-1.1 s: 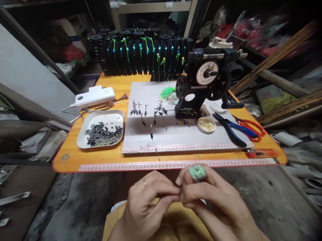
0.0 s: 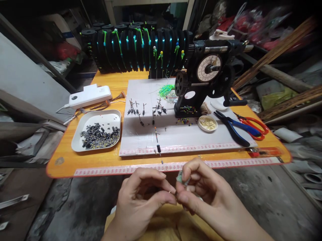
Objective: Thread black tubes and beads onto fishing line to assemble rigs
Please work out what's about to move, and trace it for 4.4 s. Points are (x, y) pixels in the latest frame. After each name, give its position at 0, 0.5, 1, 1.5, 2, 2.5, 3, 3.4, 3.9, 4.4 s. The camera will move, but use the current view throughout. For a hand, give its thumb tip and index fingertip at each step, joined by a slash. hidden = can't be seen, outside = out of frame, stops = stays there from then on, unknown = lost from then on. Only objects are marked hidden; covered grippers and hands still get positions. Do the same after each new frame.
fishing line rig with black sinker: (158, 149) (161, 147) (157, 138) (174, 140) (171, 142) (159, 145) (152, 147) (150, 140) (158, 142) (158, 138)
left hand: (172, 197)/(163, 181) (173, 200)/(167, 184) (171, 176)/(195, 172) (169, 168)/(175, 148) (184, 159)/(202, 145) (175, 164)/(183, 170) (162, 161)/(167, 170) (161, 152)/(165, 159) (171, 157)/(177, 161) (170, 153)/(173, 162)
right hand: (176, 189)/(184, 186) (175, 189)/(182, 186) (181, 172)/(177, 174) (186, 173)/(189, 171) (195, 161)/(202, 151) (191, 161)/(202, 148) (193, 171)/(182, 166) (192, 163)/(194, 167) (189, 162)/(190, 179) (183, 156)/(201, 145)

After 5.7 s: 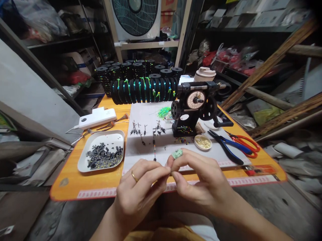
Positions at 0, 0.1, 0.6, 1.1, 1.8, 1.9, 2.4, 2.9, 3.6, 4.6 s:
fishing line rig with black sinker: (155, 159) (155, 160) (158, 156) (155, 158) (156, 157) (156, 159) (156, 160) (163, 163) (156, 157) (161, 153)
left hand: (163, 176)/(172, 174) (163, 177)/(172, 176) (163, 163)/(160, 167) (162, 171)/(165, 172) (163, 178)/(169, 177) (163, 178)/(168, 177) (168, 179)/(170, 183) (171, 179)/(169, 181) (160, 177)/(170, 172) (159, 167)/(161, 169)
right hand: (174, 174)/(173, 177) (172, 175)/(173, 177) (168, 166)/(163, 168) (171, 169)/(167, 169) (175, 175)/(174, 178) (175, 174)/(174, 180) (169, 178)/(169, 187) (175, 183)/(170, 181) (177, 174)/(178, 179) (178, 166)/(176, 169)

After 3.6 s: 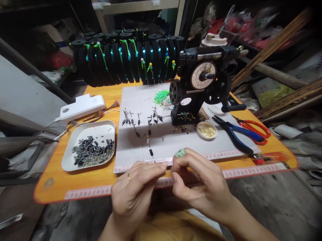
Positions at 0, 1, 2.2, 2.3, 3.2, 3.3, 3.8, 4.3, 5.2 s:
fishing line rig with black sinker: (151, 152) (158, 145) (173, 142) (170, 143) (172, 142) (169, 145) (167, 144) (174, 157) (165, 158)
left hand: (156, 175)/(167, 172) (156, 161)/(158, 163) (157, 161)/(159, 162) (157, 161)/(159, 162) (157, 159)/(159, 163) (157, 159)/(159, 163) (154, 167)/(159, 169) (164, 220)/(177, 230) (183, 162)/(187, 164)
right hand: (176, 171)/(178, 178) (177, 159)/(175, 163) (187, 159)/(185, 161) (187, 159)/(185, 161) (185, 160)/(184, 161) (185, 160)/(184, 160) (189, 166)/(188, 170) (197, 196)/(197, 200) (194, 203)/(193, 211)

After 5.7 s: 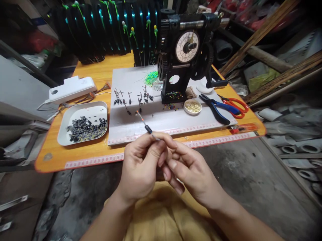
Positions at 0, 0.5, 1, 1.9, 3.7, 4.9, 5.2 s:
red-handled scissors: (234, 104) (234, 104) (234, 104) (234, 104) hidden (266, 106) (234, 104)
fishing line rig with black sinker: (148, 129) (153, 123) (159, 124) (152, 128) (152, 128) (145, 130) (147, 131)
left hand: (165, 138)/(171, 145) (167, 155)/(175, 143) (175, 166)/(179, 170) (170, 172)/(175, 182) (165, 144)/(173, 150) (154, 145)/(163, 153) (158, 149)/(167, 158)
right hand: (165, 159)/(165, 166) (172, 159)/(171, 160) (180, 164)/(180, 168) (184, 167)/(185, 172) unknown

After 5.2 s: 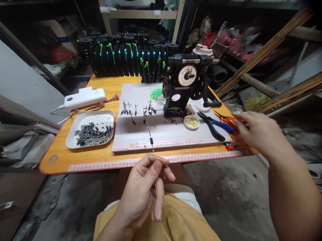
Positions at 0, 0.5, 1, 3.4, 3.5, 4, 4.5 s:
fishing line rig with black sinker: (151, 141) (149, 142) (159, 126) hidden (138, 133) (131, 133) (134, 135)
small black tube: hidden hidden hidden hidden (70, 121) (127, 166) (127, 172)
left hand: (160, 158)/(168, 167) (160, 169)/(162, 164) (159, 167)/(162, 181) (78, 125)/(78, 126) (76, 124)/(75, 124) (126, 163)/(126, 166) (128, 170)/(125, 165)
right hand: (231, 116)/(229, 116) (143, 146)/(143, 148) (155, 128)/(158, 135) unknown

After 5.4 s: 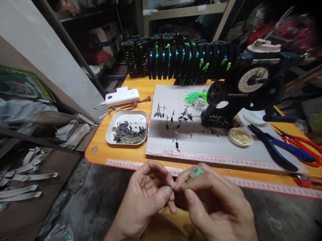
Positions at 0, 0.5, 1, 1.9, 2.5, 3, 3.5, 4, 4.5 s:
fishing line rig with black sinker: (177, 145) (179, 144) (183, 143) (180, 138) (200, 138) (188, 140) (176, 142) (184, 140) (197, 141)
small black tube: (172, 188) (170, 185) (173, 190) (190, 187) hidden hidden hidden hidden hidden
small gold bead: hidden hidden hidden hidden hidden hidden (247, 131) (218, 182) (214, 188)
left hand: (174, 188)/(166, 176) (172, 185)/(165, 174) (179, 194)/(170, 178) (184, 193)/(185, 173) (204, 191)/(203, 203) unknown
right hand: (187, 190)/(185, 200) (182, 192)/(175, 196) (188, 191)/(181, 196) (187, 184)/(184, 192) (208, 161)/(201, 162) (243, 132)/(236, 137) (253, 132)/(242, 132) (224, 184)/(214, 173) (213, 188)/(210, 186)

